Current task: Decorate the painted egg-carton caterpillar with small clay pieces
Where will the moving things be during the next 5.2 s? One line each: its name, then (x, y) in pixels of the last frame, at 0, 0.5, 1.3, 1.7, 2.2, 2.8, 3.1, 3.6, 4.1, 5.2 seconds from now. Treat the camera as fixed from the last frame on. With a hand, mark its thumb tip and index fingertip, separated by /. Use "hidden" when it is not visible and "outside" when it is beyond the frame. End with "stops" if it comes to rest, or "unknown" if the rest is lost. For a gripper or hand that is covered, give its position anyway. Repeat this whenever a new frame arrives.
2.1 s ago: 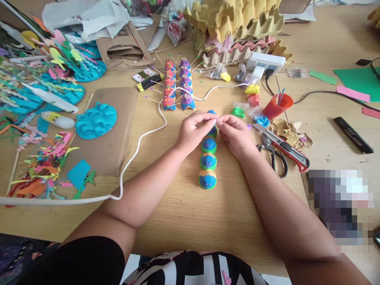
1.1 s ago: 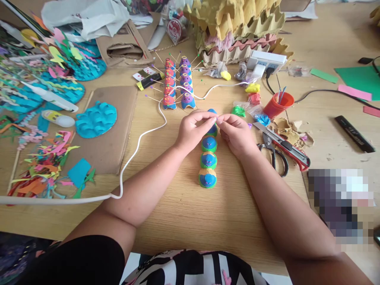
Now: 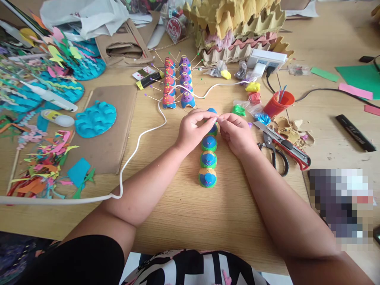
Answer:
small purple clay piece: (217, 116) (217, 117) (217, 116) (217, 117) (217, 116) (217, 117) (216, 118) (217, 118) (217, 117) (210, 119)
left hand: (216, 118)/(218, 118) (217, 117)/(217, 118) (214, 119)/(216, 118) (214, 119)/(216, 119) (213, 119)/(216, 118) (212, 118)/(216, 116) (210, 119)/(218, 118) (212, 120)/(218, 118) (213, 119)/(217, 117) (207, 113)/(210, 111)
right hand: (216, 115)/(218, 123) (216, 115)/(218, 122) (216, 114)/(218, 122) (216, 115)/(218, 122) (216, 115)/(218, 122) (216, 114)/(219, 122) (216, 114)/(219, 122) (216, 114)/(220, 123) (215, 117)/(218, 122) (210, 120)/(216, 122)

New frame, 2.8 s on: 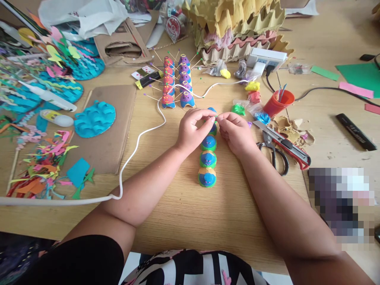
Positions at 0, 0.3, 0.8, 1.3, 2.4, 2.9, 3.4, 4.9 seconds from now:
left hand: (211, 117)/(215, 116) (209, 119)/(217, 117) (212, 119)/(218, 117) (212, 118)/(216, 116) (207, 113)/(210, 110) (206, 122)/(214, 111) (208, 125)/(215, 110) (209, 126)/(214, 110)
right hand: (216, 113)/(218, 121) (215, 113)/(219, 121) (216, 113)/(219, 122) (214, 116)/(217, 121) (209, 120)/(216, 122) (208, 130)/(216, 121) stops

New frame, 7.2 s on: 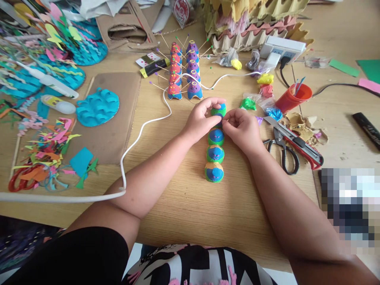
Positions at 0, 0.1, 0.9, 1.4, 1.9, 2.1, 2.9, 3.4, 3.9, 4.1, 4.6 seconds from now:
left hand: (217, 119)/(224, 102) (217, 119)/(224, 102) (216, 117)/(222, 102) (217, 116)/(222, 101) (215, 115)/(221, 100) (218, 117)/(222, 99) (218, 122)/(224, 100) (218, 116)/(220, 96) (215, 107)/(217, 98) stops
right hand: (223, 124)/(224, 123) (223, 121)/(226, 120) (245, 95)/(245, 110) (242, 97)/(243, 105) (237, 102)/(248, 102) (236, 103)/(247, 104) (238, 102)/(246, 104) (243, 92)/(243, 104) (236, 97)/(242, 109) (240, 95)/(245, 114) (238, 97)/(239, 120)

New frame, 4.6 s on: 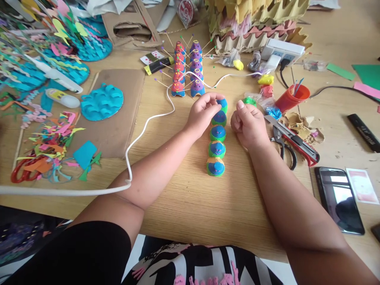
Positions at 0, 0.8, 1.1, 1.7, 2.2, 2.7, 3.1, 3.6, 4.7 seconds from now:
small purple clay piece: hidden (236, 113) (234, 113) (224, 104) (226, 104) (235, 110) stops
left hand: (217, 106)/(221, 99) (237, 114)/(233, 111) (234, 113)/(231, 113) (225, 102)/(225, 102) (226, 103)/(225, 105) (234, 112)/(232, 107) (232, 112)/(231, 110) stops
right hand: (242, 94)/(241, 117) (242, 96)/(241, 120) (242, 96)/(236, 119) (236, 100)/(235, 109) (238, 97)/(236, 110) (239, 95)/(236, 120) (235, 98)/(233, 123) (236, 100)/(234, 118) (237, 100)/(233, 110)

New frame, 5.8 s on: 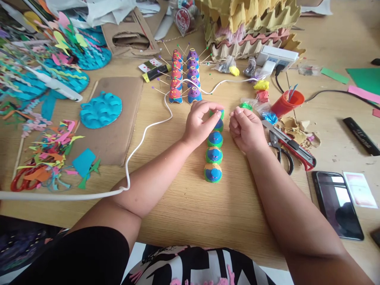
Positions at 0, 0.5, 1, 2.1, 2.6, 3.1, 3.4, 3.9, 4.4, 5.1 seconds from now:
small purple clay piece: (221, 111) (230, 115) (229, 116) hidden (227, 116) (216, 102) (213, 101) (209, 130) (216, 137) (217, 136)
wooden toothpick: hidden hidden hidden (225, 116) (225, 117) (226, 118) (228, 113) (222, 137) (219, 137) (218, 139)
left hand: (221, 110)/(222, 110) (229, 115)/(227, 114) (228, 115)/(223, 117) unknown
right hand: (236, 101)/(232, 116) (236, 101)/(232, 123) (236, 101)/(228, 124) (225, 110)/(229, 117) (227, 110)/(231, 117) (224, 110)/(229, 117) (226, 106)/(233, 114) (223, 133)/(227, 137) (220, 136)/(224, 138) (218, 136)/(222, 140)

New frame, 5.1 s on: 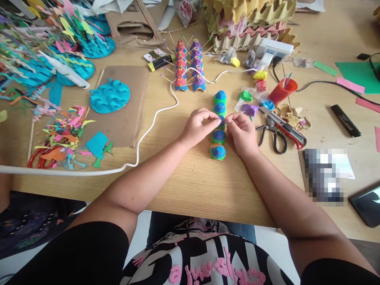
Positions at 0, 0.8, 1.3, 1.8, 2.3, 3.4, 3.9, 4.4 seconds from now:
left hand: (220, 121)/(218, 122) (217, 123)/(215, 124) (215, 124)/(215, 126) stops
right hand: (225, 115)/(227, 121) (218, 119)/(223, 120) (216, 120)/(223, 118) (215, 121)/(221, 113) (215, 121)/(220, 114) (225, 115)/(226, 114) stops

